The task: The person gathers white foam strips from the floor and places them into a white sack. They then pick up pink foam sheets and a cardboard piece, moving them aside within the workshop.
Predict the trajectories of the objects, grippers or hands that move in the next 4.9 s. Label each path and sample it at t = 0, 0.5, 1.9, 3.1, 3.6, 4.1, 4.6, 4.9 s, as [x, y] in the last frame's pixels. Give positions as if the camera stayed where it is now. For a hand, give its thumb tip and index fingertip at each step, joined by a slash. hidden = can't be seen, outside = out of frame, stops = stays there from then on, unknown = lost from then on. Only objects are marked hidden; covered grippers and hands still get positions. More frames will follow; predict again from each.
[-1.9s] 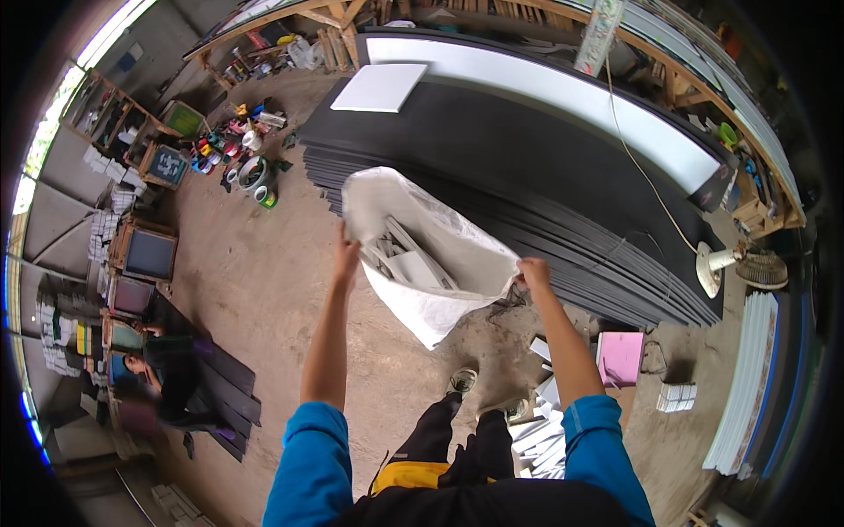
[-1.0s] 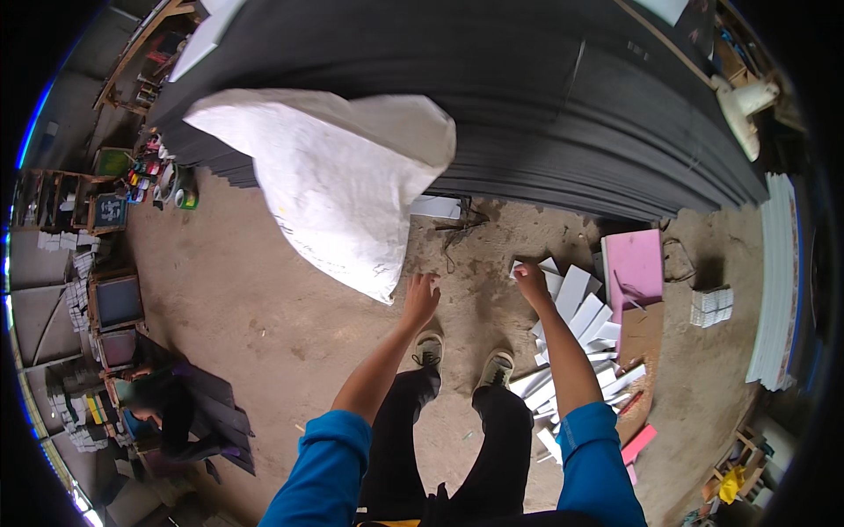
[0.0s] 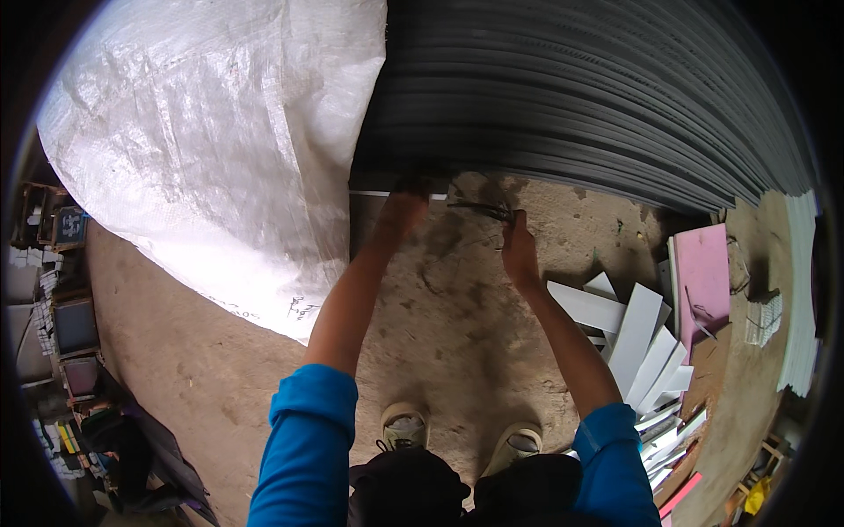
white woven sack: [224, 152] [224, 152] [224, 152] [224, 152] [165, 176] [187, 160] [146, 86] [303, 59]
bunch of white foam strips: [398, 192] [641, 319] [682, 358] hidden hidden hidden hidden hidden
left hand: [419, 200]/[427, 179] [659, 288]/[660, 273] [663, 370]/[660, 334] unknown
right hand: [507, 223]/[510, 221] [639, 305]/[654, 293] [701, 411]/[694, 398] unknown

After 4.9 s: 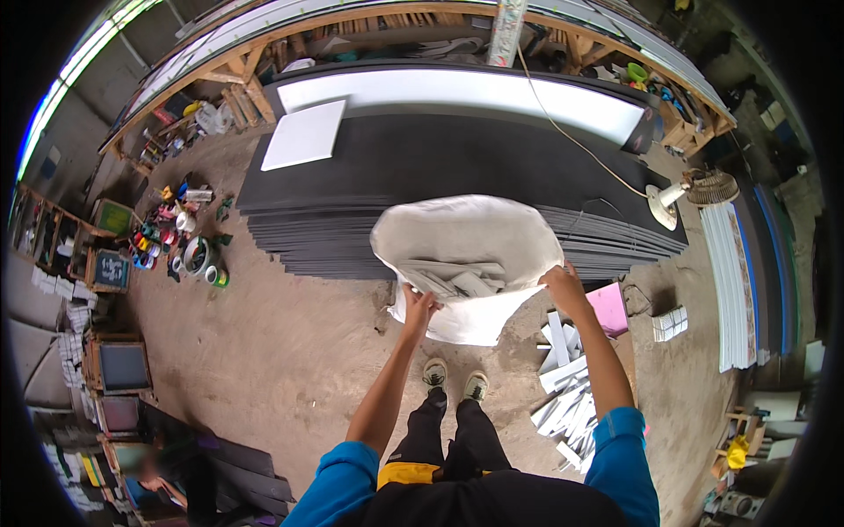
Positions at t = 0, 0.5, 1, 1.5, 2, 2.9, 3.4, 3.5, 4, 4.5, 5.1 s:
white woven sack: [464, 270] [455, 268] [455, 268] [455, 268] [455, 268] [455, 268] [455, 268] [455, 268] [455, 268] [455, 268] [480, 276]
bunch of white foam strips: hidden hidden [571, 409] [571, 409] [565, 405] [566, 381] [580, 385] [588, 389] [661, 402] [683, 309] [462, 206]
left hand: [434, 292]/[421, 281] [474, 295]/[468, 297] [551, 396]/[548, 392] [545, 369]/[533, 354] [561, 359]/[544, 346] [551, 347]/[539, 339] [560, 356]/[558, 342] [566, 361]/[564, 347] [617, 382]/[616, 361] [552, 286]/[542, 270] [444, 268]/[416, 237]
right hand: [547, 284]/[542, 284] [569, 336]/[578, 323] [578, 442]/[579, 439] [554, 404]/[562, 411] [557, 393]/[563, 403] [565, 365]/[574, 376] [578, 378]/[578, 373] [586, 383]/[584, 381] [639, 396]/[638, 386] [658, 292]/[674, 270] [472, 260]/[489, 221]

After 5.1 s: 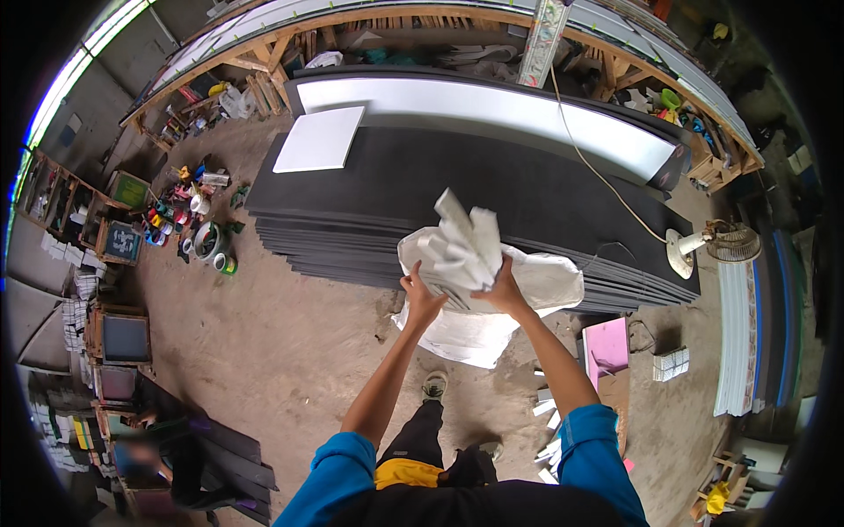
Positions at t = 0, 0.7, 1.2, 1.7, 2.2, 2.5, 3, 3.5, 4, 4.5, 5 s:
white woven sack: [481, 300] [474, 291] [488, 293] [488, 293] [473, 294] [462, 295] stops
thin black foam strip: [615, 246] [615, 246] [608, 240] [571, 190] [471, 275] hidden hidden hidden hidden hidden hidden
left hand: [443, 297]/[417, 261] [571, 268]/[567, 254] [585, 246]/[579, 244] [526, 166]/[527, 186] [463, 287]/[447, 270] [533, 351]/[541, 329] [532, 438]/[535, 433] [544, 408]/[558, 390] [554, 401]/[572, 389] [569, 403]/[567, 398] [560, 403]/[551, 386]
right hand: [472, 292]/[495, 253] [627, 268]/[633, 261] [623, 267]/[628, 269] [595, 208]/[595, 209] [490, 288]/[496, 284] [553, 342]/[556, 334] [553, 494]/[551, 492] [549, 442]/[568, 447] [560, 435]/[579, 435] [586, 448]/[590, 442] [573, 428]/[581, 433]

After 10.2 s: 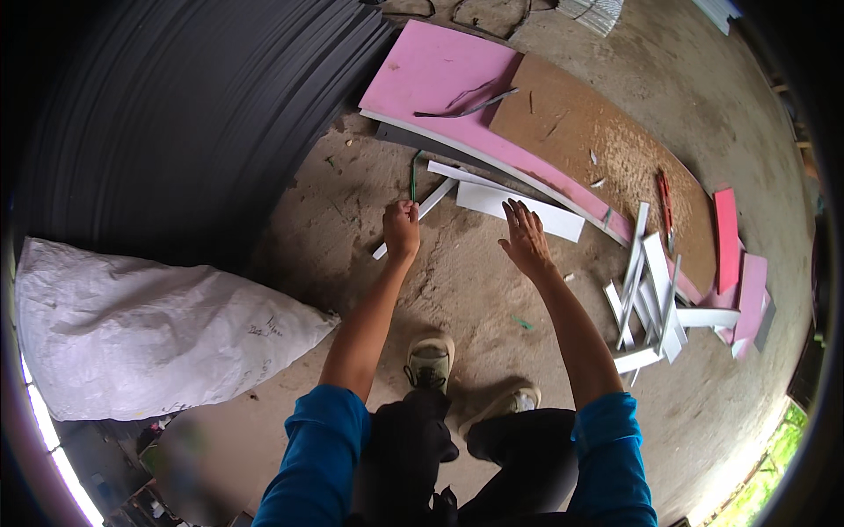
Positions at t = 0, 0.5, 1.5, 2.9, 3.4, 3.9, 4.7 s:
bunch of narrow white foam strips: [514, 208] [499, 214] [543, 168] [629, 311] [636, 314] [619, 291] [600, 278]
green string: [414, 178] [412, 187] [492, 167] [593, 208] [626, 244] [608, 222] hidden
left hand: [420, 207]/[409, 204] [409, 209]/[404, 209] [480, 208]/[476, 206] [638, 310]/[608, 285] [644, 329]/[639, 279] [629, 292]/[620, 264] [604, 286]/[592, 245]
right hand: [502, 242]/[506, 202] [508, 225]/[505, 190] [559, 204]/[567, 182] [621, 320]/[647, 299] [610, 334]/[644, 295] [666, 302]/[681, 302] [676, 319]/[681, 317]

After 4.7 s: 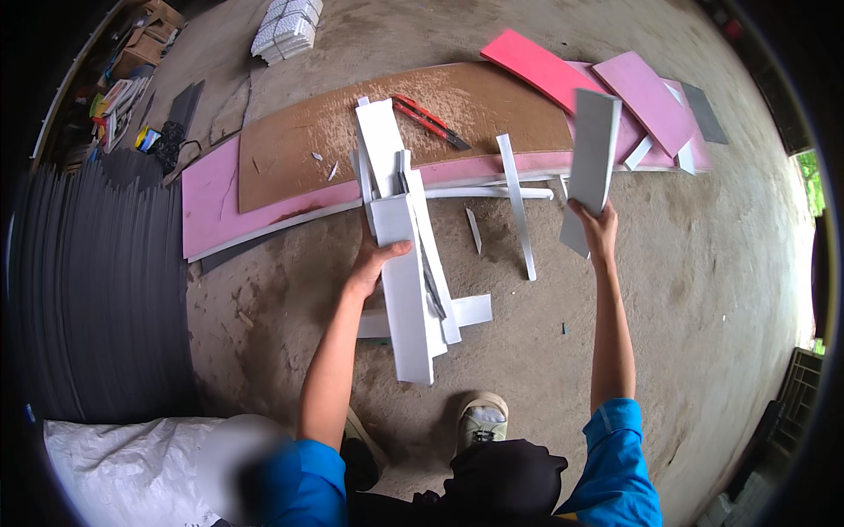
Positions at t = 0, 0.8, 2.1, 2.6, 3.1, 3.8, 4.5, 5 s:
white woven sack: [132, 468] [132, 468] [132, 468] [132, 468] [132, 468] [132, 468] [132, 468] [137, 497]
bunch of narrow white foam strips: [402, 244] [349, 286] [260, 233] hidden hidden hidden hidden hidden
wide white foam strip: [592, 155] [469, 238] [115, 230] hidden hidden hidden hidden hidden
left hand: [406, 249]/[389, 220] [323, 269]/[332, 260] [248, 216]/[263, 188] unknown
right hand: [567, 202]/[578, 193] [499, 256]/[509, 229] [260, 225]/[291, 196] unknown

